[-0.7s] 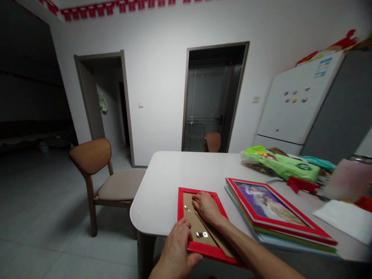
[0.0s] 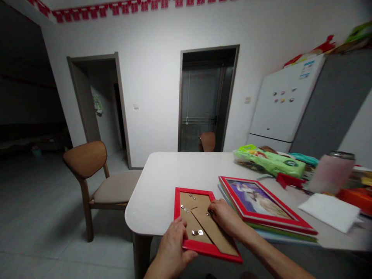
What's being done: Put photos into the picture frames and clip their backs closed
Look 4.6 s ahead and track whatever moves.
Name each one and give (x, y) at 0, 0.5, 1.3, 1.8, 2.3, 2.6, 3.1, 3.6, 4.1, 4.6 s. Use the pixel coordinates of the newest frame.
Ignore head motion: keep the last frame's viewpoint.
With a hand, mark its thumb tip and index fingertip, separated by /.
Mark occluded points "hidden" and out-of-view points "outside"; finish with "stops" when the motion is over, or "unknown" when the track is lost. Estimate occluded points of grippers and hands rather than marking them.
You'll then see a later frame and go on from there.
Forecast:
red picture frame: (201, 221) (199, 216) (201, 215) (202, 215) (202, 216) (202, 217) (190, 217) (195, 214) (202, 221) (200, 221)
brown backing board with clips: (200, 219) (199, 214) (171, 213) (160, 212) (164, 211) (143, 214) stops
photo of a couple: hidden hidden (199, 211) (199, 211) (200, 213) (201, 214) (186, 211) (188, 202) (170, 217) (170, 218)
left hand: (193, 257)/(191, 240) (198, 251)/(196, 235) (158, 214)/(158, 209) (145, 211)/(146, 206) (153, 219)/(154, 207) (179, 228)/(182, 214) (215, 239)/(203, 212) (194, 221)/(195, 197) (156, 224)/(154, 211) (159, 232)/(161, 216)
right hand: (214, 211)/(209, 215) (207, 224)/(203, 211) (204, 222)/(201, 215) (205, 228)/(201, 229) (207, 221)/(203, 220) (219, 218)/(216, 206) (211, 208)/(209, 212) (207, 201)/(203, 199) (220, 218)/(216, 212) (205, 218)/(200, 207)

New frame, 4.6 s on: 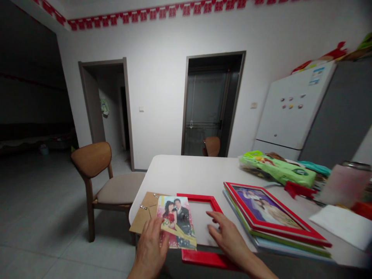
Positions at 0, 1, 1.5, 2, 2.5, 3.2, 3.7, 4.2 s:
brown backing board with clips: (147, 213) (147, 213) (147, 213) (147, 213) (157, 215) (201, 218) (208, 219) (210, 219)
photo of a couple: (176, 222) (202, 216) (206, 222) (203, 221) (205, 223) (205, 223) hidden hidden
left hand: (164, 236)/(166, 220) (188, 222)/(182, 205) (194, 249)/(191, 224) (195, 241)/(196, 230) (145, 244)/(146, 218) (195, 247)/(189, 220) (204, 243)/(200, 227) (210, 259)/(201, 233)
right hand: (211, 225)/(205, 212) (214, 205)/(206, 197) (216, 209)/(207, 203) (211, 213)/(207, 198) (170, 227)/(169, 214) (222, 240)/(206, 219) (220, 238)/(210, 223) (214, 215)/(213, 220)

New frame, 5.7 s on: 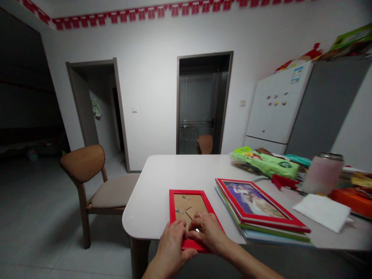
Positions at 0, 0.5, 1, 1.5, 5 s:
red picture frame: (195, 219) (196, 220) (195, 221) (194, 222) (195, 178)
left hand: (197, 256)/(190, 235) (198, 255)/(190, 228) (195, 260)/(189, 235) (195, 263)/(188, 235) (190, 169)/(178, 158)
right hand: (191, 233)/(190, 233) (200, 244)/(198, 251) (181, 212)/(180, 218) (180, 212)/(180, 217) (208, 163)/(218, 144)

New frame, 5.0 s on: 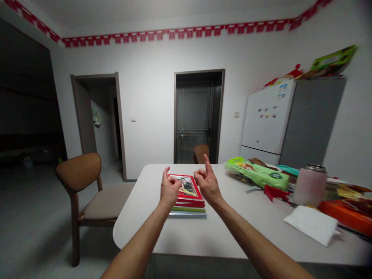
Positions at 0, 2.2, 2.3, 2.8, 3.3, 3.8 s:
red picture frame: (185, 188) (228, 238) (230, 248) (205, 266) (195, 239) (192, 239)
brown backing board with clips: hidden (253, 240) (256, 249) (207, 260) (194, 237) (187, 235)
left hand: (180, 180)/(170, 168) outside/(231, 258) outside/(233, 273) outside (200, 275)/(199, 248) (176, 241)/(173, 223)

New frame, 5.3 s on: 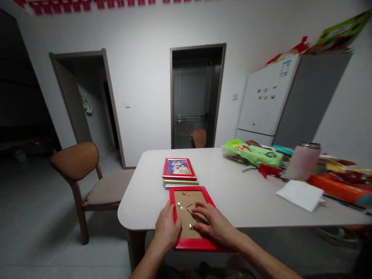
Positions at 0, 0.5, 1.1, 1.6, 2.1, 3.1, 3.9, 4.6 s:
red picture frame: (196, 216) (199, 224) (196, 218) (199, 213) (197, 214) (198, 219) stops
brown backing board with clips: (194, 214) (188, 206) (152, 210) (138, 211) stops
photo of a couple: hidden hidden (195, 214) (196, 207) (169, 203) (168, 215) (200, 209) (195, 213)
left hand: (177, 217)/(175, 204) (179, 209)/(176, 201) (142, 205)/(142, 205) (182, 220)/(176, 200) (163, 203)/(161, 188) (165, 242)/(169, 218) (171, 212)/(169, 202) (188, 250)/(186, 222)
right hand: (196, 225)/(192, 215) (194, 210)/(187, 198) (212, 210)/(209, 202) (211, 200)/(211, 187) (211, 201)/(208, 187) (190, 208)/(187, 200) (206, 195)/(199, 188) (205, 198)/(200, 194)

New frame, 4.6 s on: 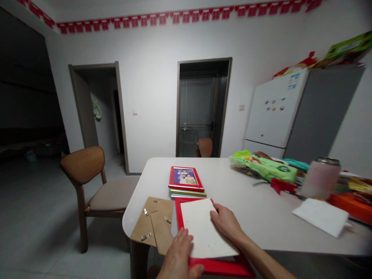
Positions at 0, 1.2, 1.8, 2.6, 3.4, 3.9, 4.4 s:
brown backing board with clips: (153, 223) (153, 223) (153, 223) (153, 223) (156, 217) (200, 230) (207, 231)
photo of a couple: (205, 228) (203, 226) (203, 228) (203, 230) (211, 220) (211, 220) hidden
left hand: (197, 270)/(194, 237) (195, 274)/(190, 237) (195, 275)/(190, 236) (195, 273)/(192, 235) (142, 240)/(146, 220) (197, 257)/(193, 234) (211, 272)/(196, 236)
right hand: (214, 212)/(209, 207) (213, 212)/(208, 201) (215, 216)/(206, 206) (211, 215)/(208, 207) (154, 240)/(156, 220) (222, 246)/(208, 230) (222, 251)/(209, 233)

